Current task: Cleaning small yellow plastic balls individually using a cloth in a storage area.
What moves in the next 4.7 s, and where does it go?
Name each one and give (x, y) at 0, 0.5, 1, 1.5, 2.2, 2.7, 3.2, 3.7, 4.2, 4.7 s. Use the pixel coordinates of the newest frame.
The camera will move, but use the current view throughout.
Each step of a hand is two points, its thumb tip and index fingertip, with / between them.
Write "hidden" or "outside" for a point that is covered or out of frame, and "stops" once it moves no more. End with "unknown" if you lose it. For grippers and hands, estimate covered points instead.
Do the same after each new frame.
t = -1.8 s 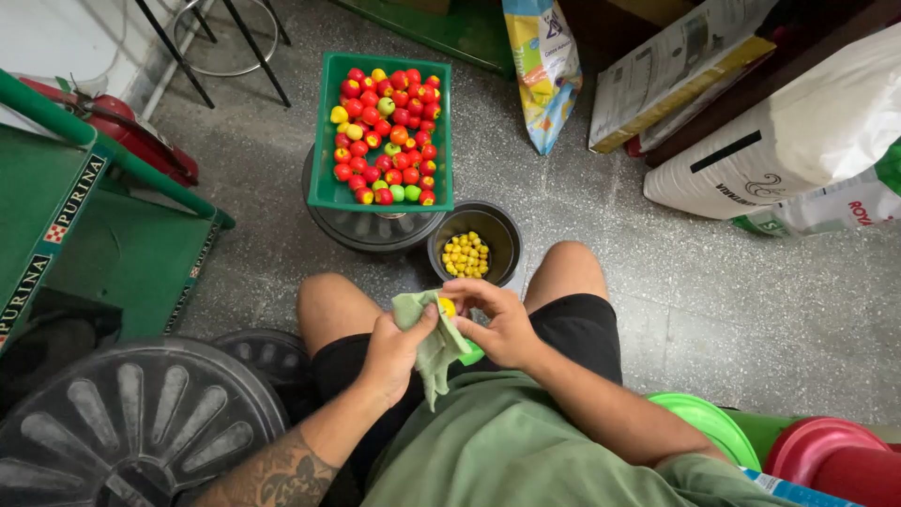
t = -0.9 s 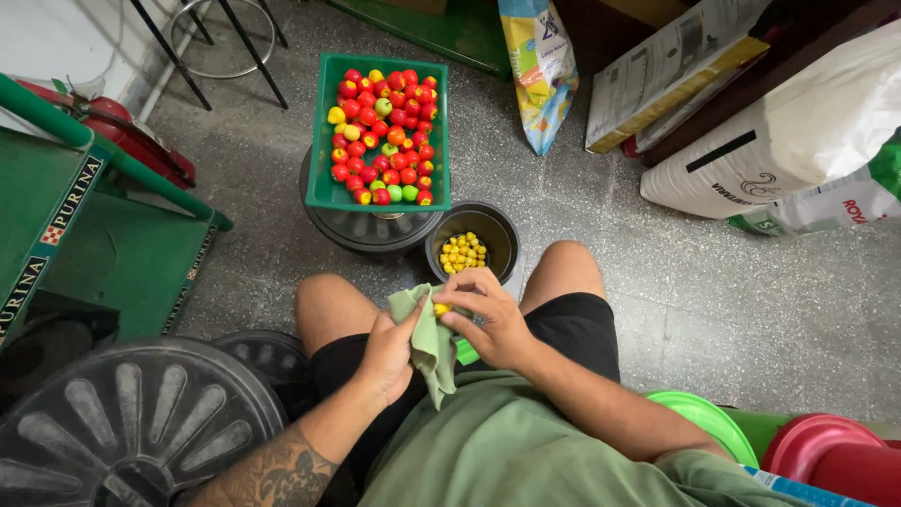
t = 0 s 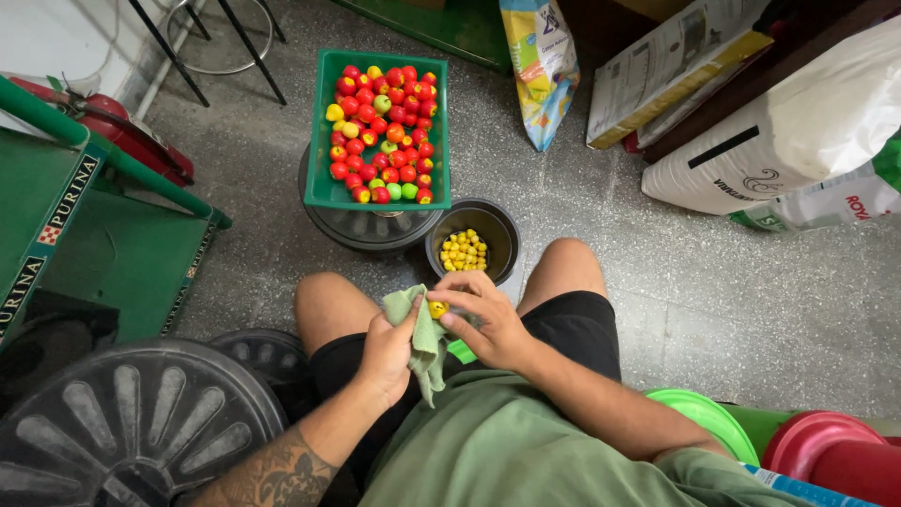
left hand: (427, 296)/(431, 300) (427, 296)/(433, 300) (430, 297)/(431, 298) (437, 298)/(436, 299) (432, 296)/(432, 297) (436, 299)/(437, 304) (450, 306)/(443, 309) (429, 293)/(438, 304) (432, 299)/(434, 304) (446, 302)/(441, 303)

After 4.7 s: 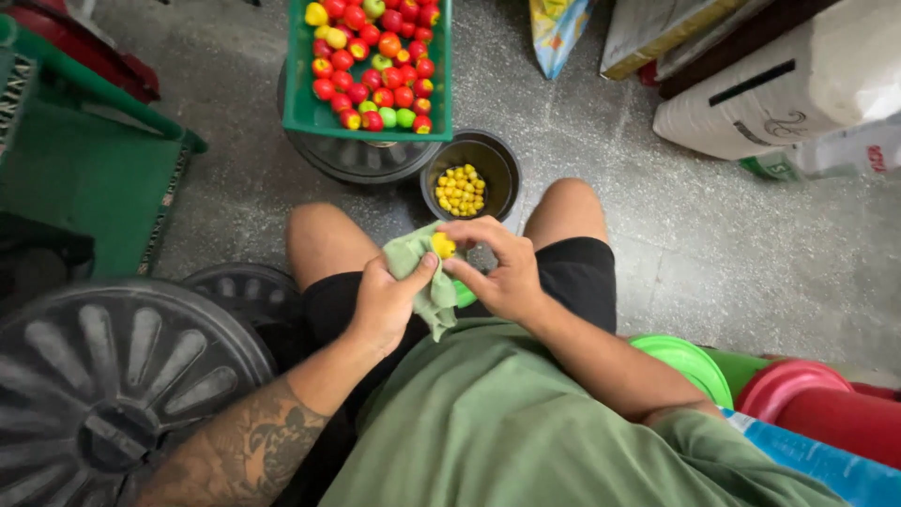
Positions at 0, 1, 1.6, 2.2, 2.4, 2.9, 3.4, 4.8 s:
left hand: (447, 248)/(440, 248) (438, 246)/(439, 244) (429, 239)/(436, 244) stops
right hand: (440, 262)/(445, 234) (437, 269)/(434, 242) (438, 262)/(429, 231) (434, 256)/(419, 242) (428, 265)/(426, 246) (430, 263)/(429, 245) (430, 263)/(430, 238) (432, 266)/(425, 239)

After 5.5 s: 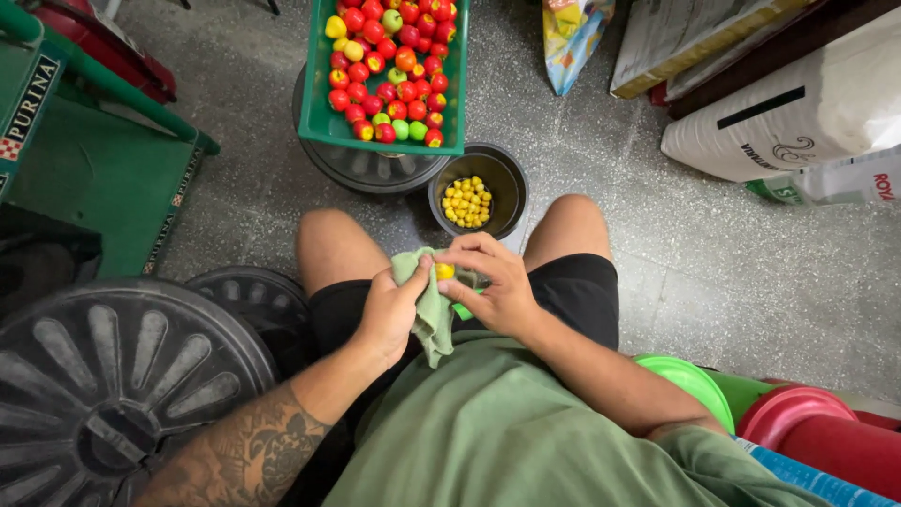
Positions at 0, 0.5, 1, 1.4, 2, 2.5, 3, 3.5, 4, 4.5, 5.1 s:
light green cloth: (428, 303) (430, 300) (430, 304) (430, 304) (431, 304) (430, 293) (446, 301) (485, 269) (471, 261) stops
small yellow plastic ball: (445, 270) (447, 268) (450, 275) (449, 277) (450, 276) (506, 213) hidden hidden hidden hidden hidden
left hand: (430, 254)/(437, 263) (437, 258)/(440, 261) (447, 258)/(447, 261) (441, 260)/(441, 264) (441, 260)/(440, 261) (439, 257)/(434, 262) (453, 274)/(448, 268) (464, 292)/(447, 257) (584, 360)/(579, 303) (449, 309)/(440, 282) (559, 392)/(533, 362)
right hand: (437, 280)/(437, 257) (439, 275)/(441, 254) (443, 282)/(444, 261) (449, 278)/(441, 266) (442, 291)/(440, 263) (490, 219)/(497, 197) (518, 218)/(540, 173) (485, 256)/(486, 244) (470, 249)/(477, 250) stops

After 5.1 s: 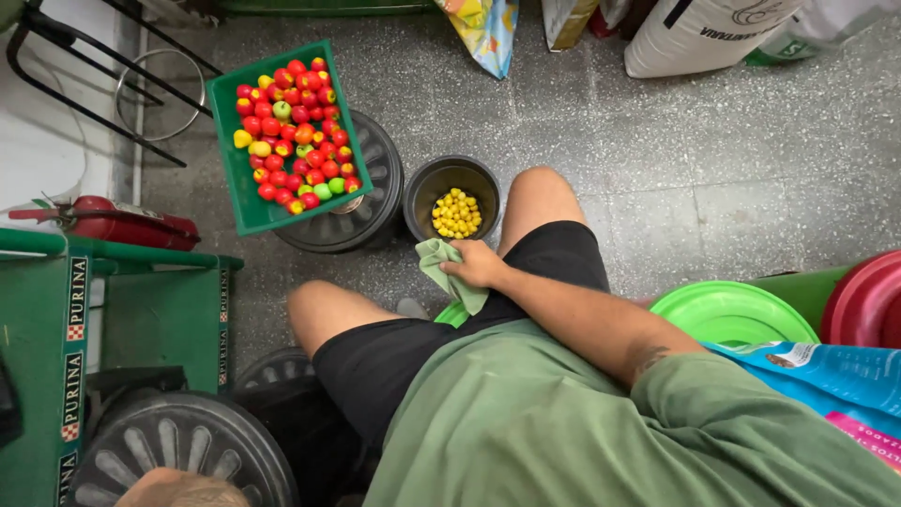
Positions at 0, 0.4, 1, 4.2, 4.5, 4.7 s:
light green cloth: (448, 273) (447, 273) (451, 275) (447, 278) (441, 275) (425, 286)
left hand: (400, 377)/(382, 357) (483, 399)/(452, 378) (415, 321)/(401, 316) unknown
right hand: (440, 264)/(449, 260) (439, 264)/(450, 258) (438, 269)/(448, 261) (437, 276)/(445, 271) (432, 269)/(431, 261) (423, 280)/(416, 262)

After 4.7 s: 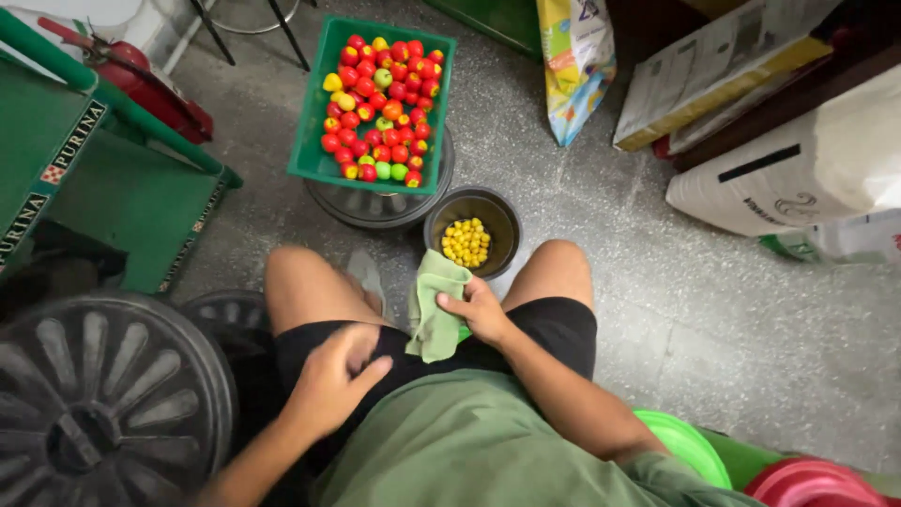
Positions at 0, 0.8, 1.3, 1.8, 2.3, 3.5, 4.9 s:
light green cloth: (436, 304) (404, 305) (391, 290) (383, 266) (388, 295) (386, 296) (394, 301)
yellow plastic ball: (345, 101) (345, 101) (380, 154) (432, 232) (396, 270) (399, 274) (408, 266)
left hand: (387, 367)/(378, 336) (403, 274)/(414, 267) (383, 271)/(398, 267) (372, 266)/(390, 268) (344, 264)/(392, 252) (376, 273)/(376, 251) (402, 288)/(382, 258)
right hand: (439, 298)/(438, 277) (369, 164)/(371, 156) (347, 104)/(349, 101) (424, 249)/(436, 226) (397, 282)/(395, 264) (392, 287)/(404, 282) (393, 287)/(417, 287)

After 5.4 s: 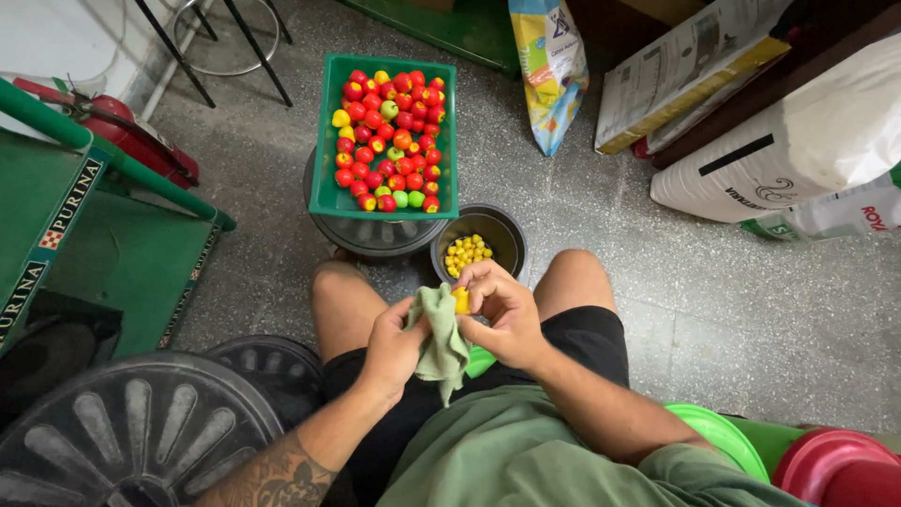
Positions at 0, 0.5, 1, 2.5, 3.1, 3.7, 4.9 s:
light green cloth: (439, 339) (427, 293) (421, 294) (446, 321) (420, 307) (432, 322) (435, 323)
yellow plastic ball: (460, 300) (458, 296) (457, 294) (486, 273) (449, 294) (445, 311) hidden
left hand: (445, 306)/(444, 302) (428, 310)/(436, 290) (429, 316)/(435, 329) (445, 307)/(420, 320) (408, 285)/(406, 280) (431, 305)/(430, 285) (434, 298)/(442, 306)
right hand: (453, 316)/(476, 311) (450, 311)/(472, 305) (450, 310)/(460, 281) (470, 284)/(470, 273) (442, 308)/(440, 287) (441, 322)/(442, 301) (439, 316)/(438, 295)

